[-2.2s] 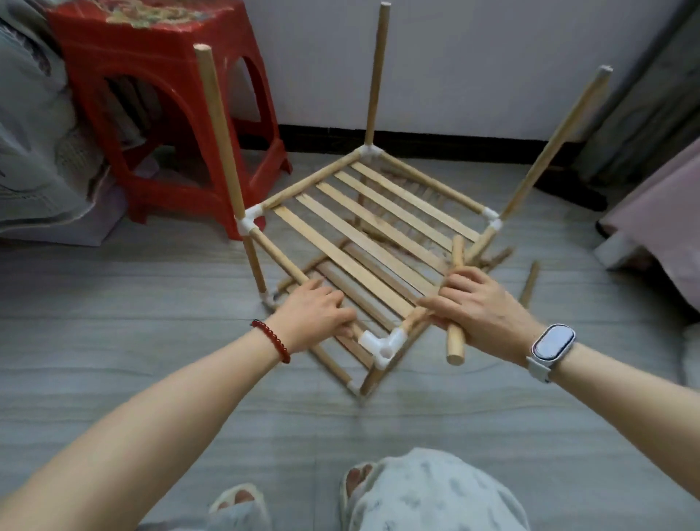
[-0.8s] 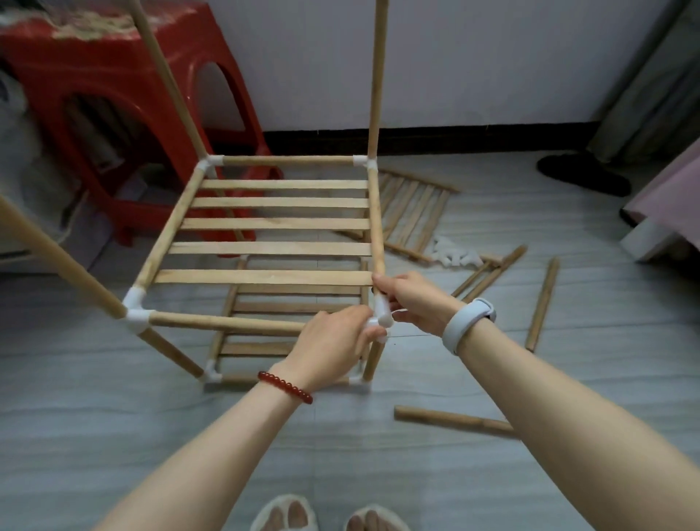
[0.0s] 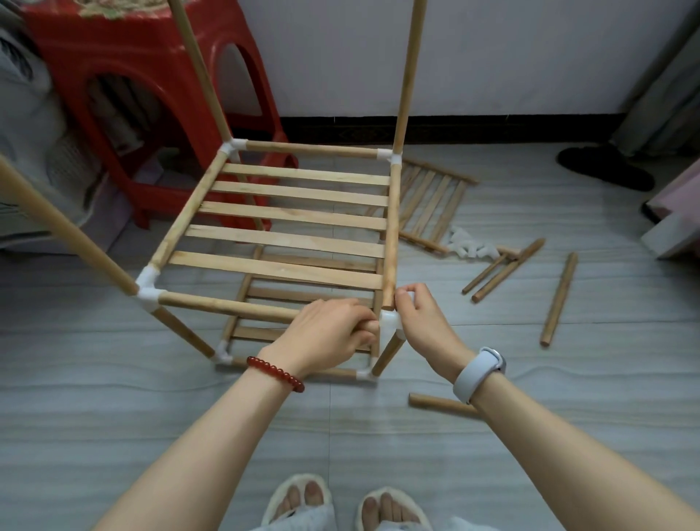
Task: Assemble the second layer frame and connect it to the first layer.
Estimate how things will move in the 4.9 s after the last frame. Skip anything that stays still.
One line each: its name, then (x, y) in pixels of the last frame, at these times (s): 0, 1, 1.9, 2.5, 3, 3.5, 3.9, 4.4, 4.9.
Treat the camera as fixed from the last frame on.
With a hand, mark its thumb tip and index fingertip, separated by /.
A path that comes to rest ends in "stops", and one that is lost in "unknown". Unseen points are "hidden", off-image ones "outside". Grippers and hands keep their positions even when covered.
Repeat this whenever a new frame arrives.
wooden slatted rack: (287, 235) (278, 235) (279, 236) (275, 237) (274, 234) (269, 234) (265, 236) (269, 231) (276, 227)
left hand: (376, 327)/(373, 332) (373, 339)/(373, 309) (395, 334)/(353, 316) (371, 327)/(345, 336) (374, 324)/(330, 321) (350, 323)/(324, 302) (345, 323)/(326, 324) (348, 319)/(324, 334) (358, 331)/(324, 323)
right hand: (398, 286)/(393, 296) (388, 288)/(393, 275) (366, 272)/(366, 291) (359, 279)/(361, 292) (354, 277)/(355, 293) (346, 283)/(348, 295) (343, 289)/(345, 301) (358, 249)/(359, 254) (351, 253)/(360, 253)

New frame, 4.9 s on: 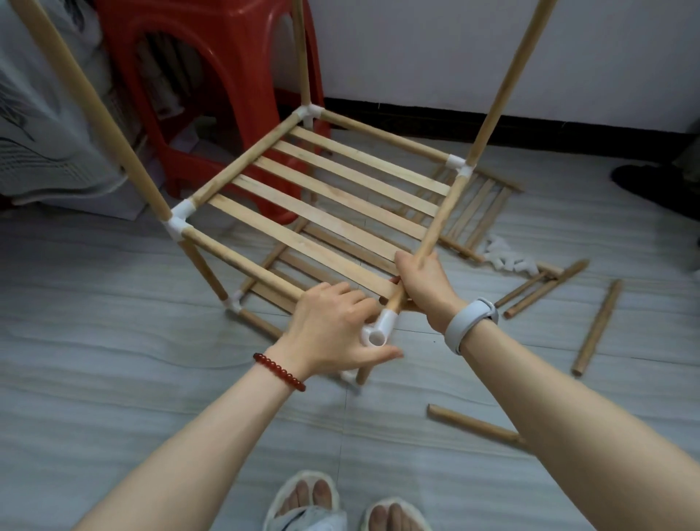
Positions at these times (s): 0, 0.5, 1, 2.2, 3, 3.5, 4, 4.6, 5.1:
wooden slatted rack: (323, 217) (332, 235) (317, 224) (322, 225) (317, 216) stops
wooden pole: (487, 429) (487, 429) (487, 429) outside (662, 209) (629, 206) (577, 212) (584, 202) (580, 189)
left hand: (402, 342)/(363, 327) (403, 342)/(366, 331) (451, 344)/(443, 289) (441, 324)/(415, 264) (454, 295)/(417, 243) (455, 295)/(418, 243) (452, 296)/(415, 245) (454, 291)/(414, 241) (479, 305)/(449, 294)
right hand: (397, 253)/(404, 254) (456, 275)/(424, 287) (478, 319)/(468, 306) (630, 236)/(650, 236) (595, 206)/(606, 191) (566, 215)/(581, 203) (519, 224)/(526, 214) (531, 166)/(562, 202) (564, 210)/(553, 210)

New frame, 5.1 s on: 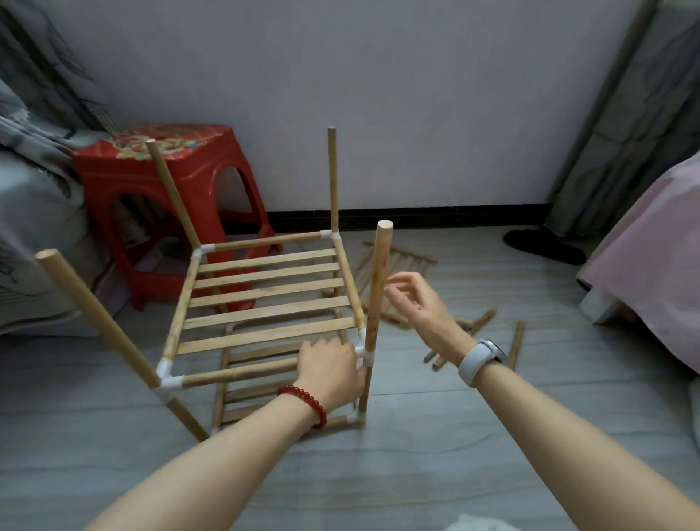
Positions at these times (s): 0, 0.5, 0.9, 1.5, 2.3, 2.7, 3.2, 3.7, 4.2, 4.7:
white plastic three-way connector: hidden hidden hidden hidden (455, 287) (422, 210) (385, 212) stops
left hand: (367, 358)/(350, 354) (434, 352)/(427, 336) (410, 379)/(402, 347) (407, 389)/(391, 359) (435, 334)/(431, 321) (383, 262)/(372, 233) (384, 246)/(389, 231) (383, 247)/(390, 230) (384, 247)/(398, 242) (382, 249)/(390, 240)
right hand: (385, 287)/(384, 287) (472, 354)/(470, 345) (426, 328)/(424, 305) (422, 386)/(415, 368) (448, 295)/(458, 280) (420, 209)/(430, 198) (402, 216)/(386, 181) (390, 215)/(376, 184) (373, 224)/(375, 177) (370, 222)/(382, 204)

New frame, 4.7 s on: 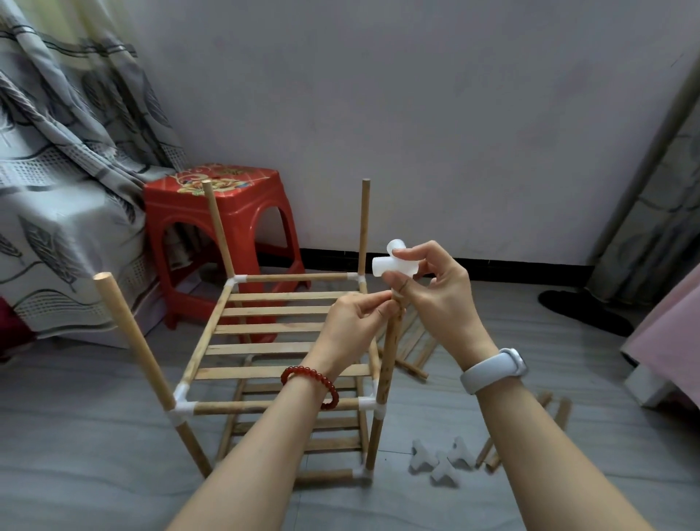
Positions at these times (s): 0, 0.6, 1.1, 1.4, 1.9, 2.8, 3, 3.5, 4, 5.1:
wooden slatted rack: (287, 342) (297, 347) (297, 347) (297, 347) (297, 347) (314, 392) (317, 393) (319, 394) (316, 393) (310, 384)
wooden pole: (389, 342) (460, 370) stops
white plastic three-way connector: (396, 263) (490, 245) stops
white plastic three-way connector: (444, 472) (444, 472) (446, 473) (411, 453) (319, 402) (281, 318) (283, 306) (273, 350) (265, 338) (229, 323)
left hand: (394, 299)/(404, 290) (425, 424)/(419, 398) (409, 493)/(404, 471) (390, 488)/(392, 471) (215, 377)/(206, 376) (279, 380)/(293, 369) (281, 377)/(292, 368) (280, 389)/(289, 384) (276, 388)/(287, 383) (245, 371)/(254, 360)
right hand: (383, 273)/(394, 258) (467, 375)/(451, 367) (452, 489)/(434, 459) (440, 508)/(431, 498) (315, 412)/(306, 386) (292, 289)/(274, 298) (285, 273)/(272, 290) (245, 315)/(237, 323) (256, 332)/(245, 303) (215, 317)/(213, 303)

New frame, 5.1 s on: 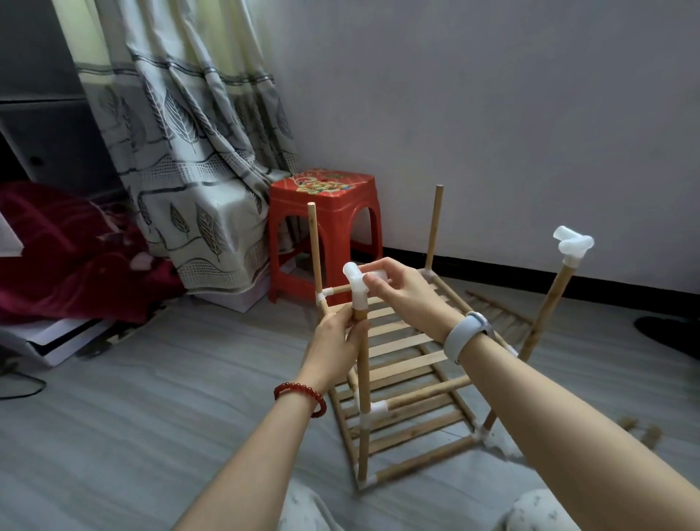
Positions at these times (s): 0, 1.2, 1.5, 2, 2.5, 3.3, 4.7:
wooden slatted rack: (399, 348) (400, 332) (403, 331) (419, 315) (399, 330) (430, 347) (435, 370)
white plastic three-way connector: hidden (489, 461) (484, 418) (412, 323) (396, 315) (553, 210) (366, 283)
left hand: (368, 317)/(374, 312) (450, 380)/(456, 348) (458, 382)/(461, 349) (371, 292)/(377, 281) (319, 327)/(325, 320) (336, 243)/(316, 207) (380, 263)/(387, 254)
right hand: (360, 274)/(355, 267) (496, 461)/(489, 450) (484, 425)/(482, 408) (404, 319)/(402, 334) (393, 313)/(388, 328) (544, 204)/(537, 214) (419, 279)/(413, 243)

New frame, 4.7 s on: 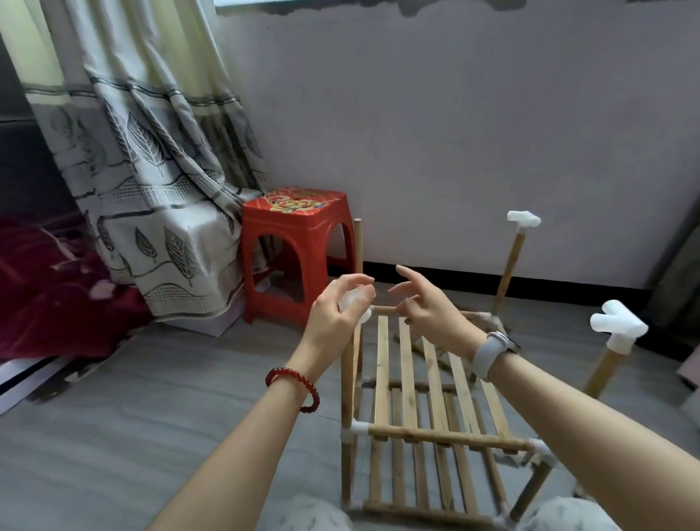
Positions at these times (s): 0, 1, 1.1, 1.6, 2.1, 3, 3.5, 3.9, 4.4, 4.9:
wooden slatted rack: (427, 383) (449, 389) (438, 385) (392, 366) (395, 365) (398, 353) (401, 350) (392, 345) (407, 369) (444, 364)
white plastic three-way connector: (619, 324) (570, 317) (546, 315) (490, 289) (508, 277) stops
white plastic three-way connector: (355, 304) (344, 294) (323, 293) (291, 281) stops
white plastic three-way connector: (508, 450) (508, 450) (508, 450) (508, 450) (508, 450) (495, 472) (475, 412) (386, 350) (449, 309) (571, 265)
left hand: (369, 285)/(374, 275) (357, 286)/(348, 281) (333, 285)/(325, 282) (298, 272)/(291, 272) (450, 345)/(444, 314) (476, 387)/(463, 373) (445, 378)/(444, 363) (304, 355)/(293, 363) (402, 377)/(405, 377) (551, 375)/(538, 368)
right hand: (403, 296)/(395, 262) (546, 313)/(561, 294) (523, 311)/(536, 292) (473, 286)/(482, 279) (515, 303)/(538, 265) (502, 470)/(495, 462) (476, 415)/(464, 399) (380, 351)/(378, 340) (440, 309)/(441, 303) (573, 265)/(571, 245)

